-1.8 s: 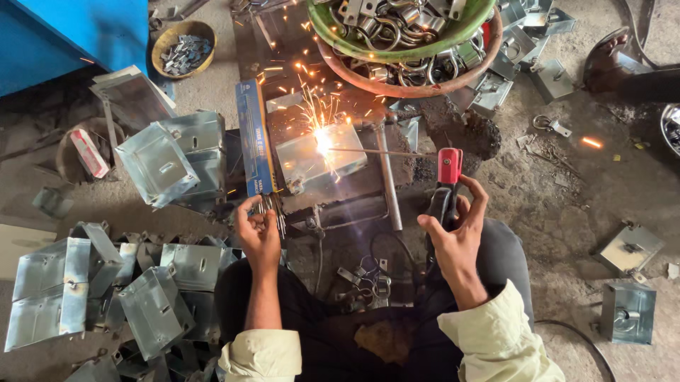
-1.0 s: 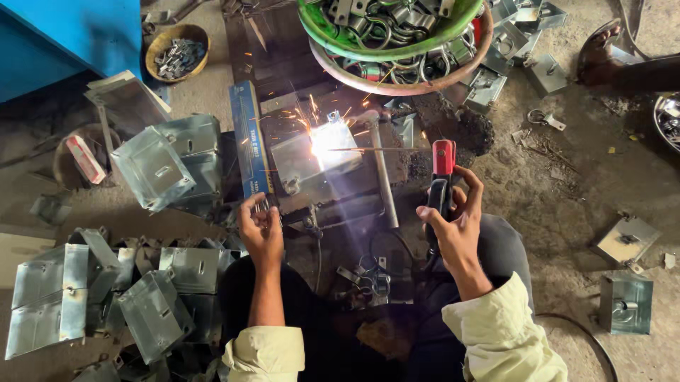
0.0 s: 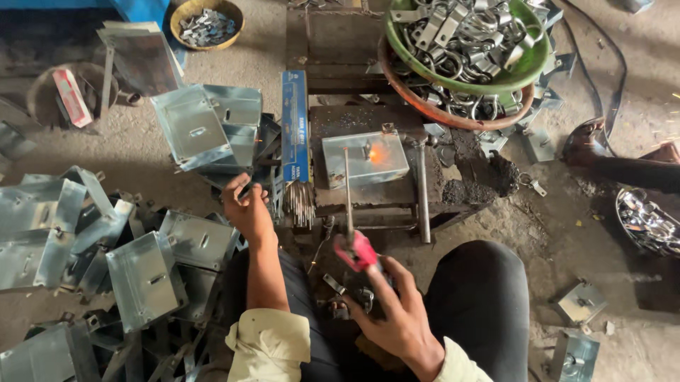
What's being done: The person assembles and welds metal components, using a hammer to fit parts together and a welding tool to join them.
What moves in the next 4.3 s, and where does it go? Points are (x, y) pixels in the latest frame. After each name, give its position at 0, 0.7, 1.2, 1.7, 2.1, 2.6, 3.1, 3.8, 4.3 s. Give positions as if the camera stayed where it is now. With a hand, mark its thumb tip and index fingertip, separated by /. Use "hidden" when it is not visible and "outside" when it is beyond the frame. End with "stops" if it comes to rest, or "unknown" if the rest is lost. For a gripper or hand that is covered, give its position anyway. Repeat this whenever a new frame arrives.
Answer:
red and black welding electrode holder: (367, 265) (321, 244) (316, 239) (309, 235) (309, 239) (305, 236) (298, 245) (308, 239) (426, 262)
left hand: (257, 186)/(244, 176) (258, 182)/(246, 173) (259, 183)/(248, 173) (258, 183)/(247, 173) (259, 183)/(249, 174) (259, 183)/(248, 174) (259, 184)/(249, 176) (254, 183)/(244, 173) (292, 172)/(287, 155)
right hand: (350, 300)/(370, 262) (333, 281)/(325, 240) (330, 276)/(323, 233) (322, 277)/(314, 231) (325, 279)/(315, 232) (321, 277)/(311, 230) (316, 280)/(305, 241) (324, 276)/(315, 233) (400, 260)/(436, 249)

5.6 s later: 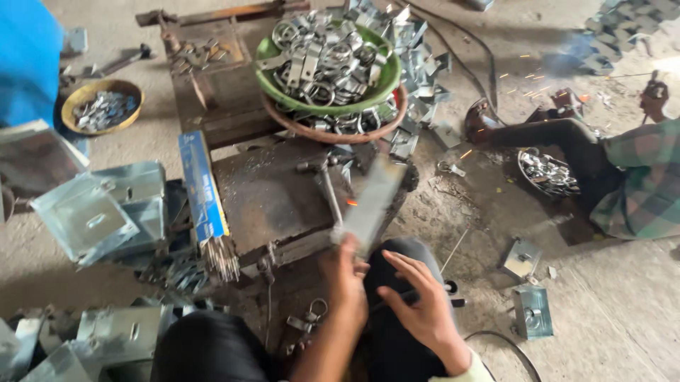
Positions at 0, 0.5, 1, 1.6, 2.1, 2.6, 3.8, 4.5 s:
galvanized metal box: (370, 202) (515, 292) (527, 159) hidden hidden hidden hidden hidden
galvanized metal box: (55, 368) (55, 368) (55, 368) (55, 368) outside (152, 272) (284, 208) (277, 230)
left hand: (349, 239)/(349, 240) (451, 323)/(449, 281) (338, 318)/(335, 304) (301, 299)/(296, 288) (116, 375)/outside (124, 293)/(127, 292) (303, 263)/(310, 243) (295, 250)/(269, 239)
right hand: (397, 290)/(400, 265) (510, 292)/(511, 296) (546, 175)/(546, 177) (316, 310)/(306, 302) (334, 312)/(325, 293) (322, 282)/(318, 268) (304, 119)/(305, 83) (300, 208)/(288, 183)

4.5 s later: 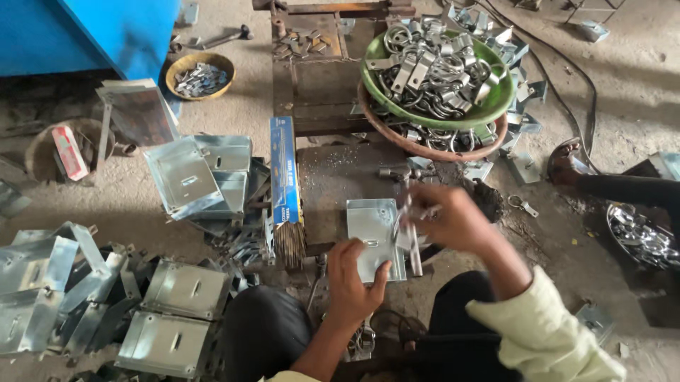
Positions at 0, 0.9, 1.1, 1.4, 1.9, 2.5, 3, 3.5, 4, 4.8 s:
galvanized metal box: (375, 239) (374, 239) (374, 239) (371, 243) (373, 247) (376, 251) (377, 240) (374, 231) (353, 201) (353, 200)
steel ring with strap tab: (403, 221) (355, 258) (368, 246) (367, 244) (376, 252) (378, 253) (383, 245) (375, 231) (367, 217) (367, 218)
metal-handled ball-peen hammer: (410, 218) (410, 218) (410, 218) (410, 218) (404, 217) (463, 326) (431, 263) (468, 254) (450, 255) (399, 229)
left hand: (386, 263)/(363, 245) (345, 251)/(349, 251) (373, 265)/(364, 257) (369, 278)/(374, 258) (375, 284)/(384, 267) (391, 298)/(388, 269) (391, 288)/(390, 265) (400, 259)/(382, 249) (351, 162)/(345, 185) (352, 161)/(346, 183)
right hand: (403, 223)/(397, 195) (371, 272)/(363, 236) (376, 241)/(370, 225) (371, 245)/(368, 229) (401, 252)/(409, 251) (450, 332)/(449, 315) (426, 285)/(429, 276) (454, 287)/(478, 249) (437, 289)/(455, 254) (401, 257)/(405, 229)

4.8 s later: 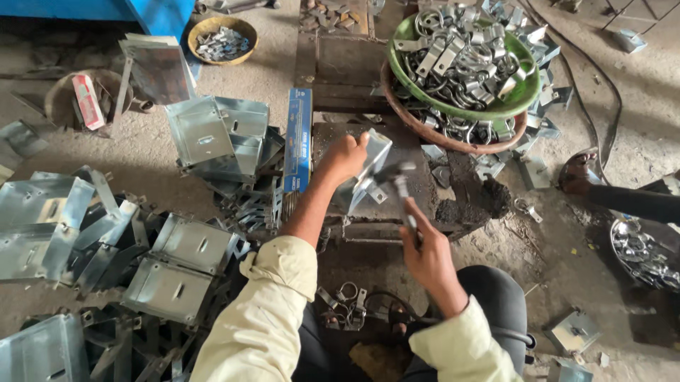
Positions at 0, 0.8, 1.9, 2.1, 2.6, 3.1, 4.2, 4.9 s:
red and black welding electrode holder: (529, 348) (529, 348) (537, 238) (528, 241) (538, 242) (541, 242) (449, 256) (446, 250)
metal-handled ball-peen hammer: (405, 198) (420, 194) stops
left hand: (366, 134)/(357, 156) (353, 216)/(343, 220) (362, 164)/(361, 162) (365, 167)/(363, 162) (364, 170)/(361, 163) (362, 169)/(363, 163) (361, 167)/(362, 163) (356, 166)/(359, 161)
right hand: (403, 226)/(411, 199) (562, 290)/(560, 288) (497, 251)/(558, 243) (491, 251)/(549, 239) (493, 252)/(555, 249) (492, 252)/(546, 245) (415, 278)/(460, 261) (411, 279)/(452, 258)

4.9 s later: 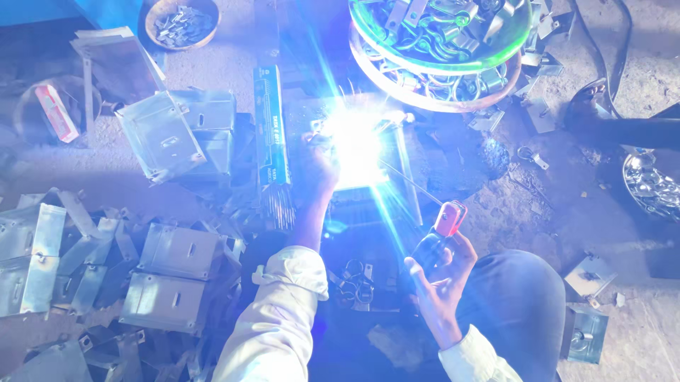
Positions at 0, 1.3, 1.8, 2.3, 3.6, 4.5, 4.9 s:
red and black welding electrode holder: (440, 236) (493, 238) (552, 329) (539, 314) stops
galvanized metal box: (348, 155) (348, 155) (354, 156) (356, 146) (359, 202) (364, 195) (372, 170)
steel ring with strap tab: hidden hidden hidden hidden (346, 208) (357, 175) hidden
left hand: (337, 141)/(339, 135) (339, 143)/(337, 137) (367, 183)/(321, 165) (392, 179)/(326, 178) (303, 234)/(351, 205) (317, 234)/(376, 218) (358, 204)/(314, 160)
right hand: (409, 262)/(452, 234) (466, 260)/(505, 238) (597, 322)/(573, 312) (558, 293)/(557, 287) (365, 264)/(385, 215) (552, 228)/(572, 224) (540, 311)/(509, 330)

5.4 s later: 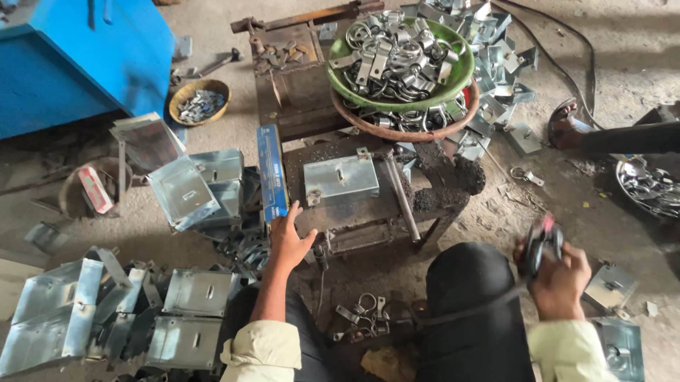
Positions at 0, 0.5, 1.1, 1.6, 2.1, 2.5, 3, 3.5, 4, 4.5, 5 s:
red and black welding electrode holder: (542, 246) (405, 219) (429, 213) (425, 211) (434, 207) (434, 208) (445, 207) (359, 256) (309, 268) (294, 260) (288, 263)
left hand: (314, 231)/(296, 200) (307, 236)/(287, 210) (300, 236)/(278, 217) (301, 235)/(280, 215) (301, 237)/(283, 218) (301, 239)/(284, 218) (304, 237)/(287, 219) (294, 234)/(276, 222) (270, 230)/(256, 225) (270, 230)/(256, 226) (255, 234)/(245, 231)
right hand: (566, 245)/(546, 235) (395, 252)/(420, 214) (417, 252)/(448, 215) (412, 253)/(438, 213) (426, 247)/(445, 209) (428, 245)/(445, 209) (437, 242)/(453, 209) (355, 300)/(374, 258) (329, 309)/(320, 269) (314, 301)/(310, 256) (317, 305)/(298, 261)

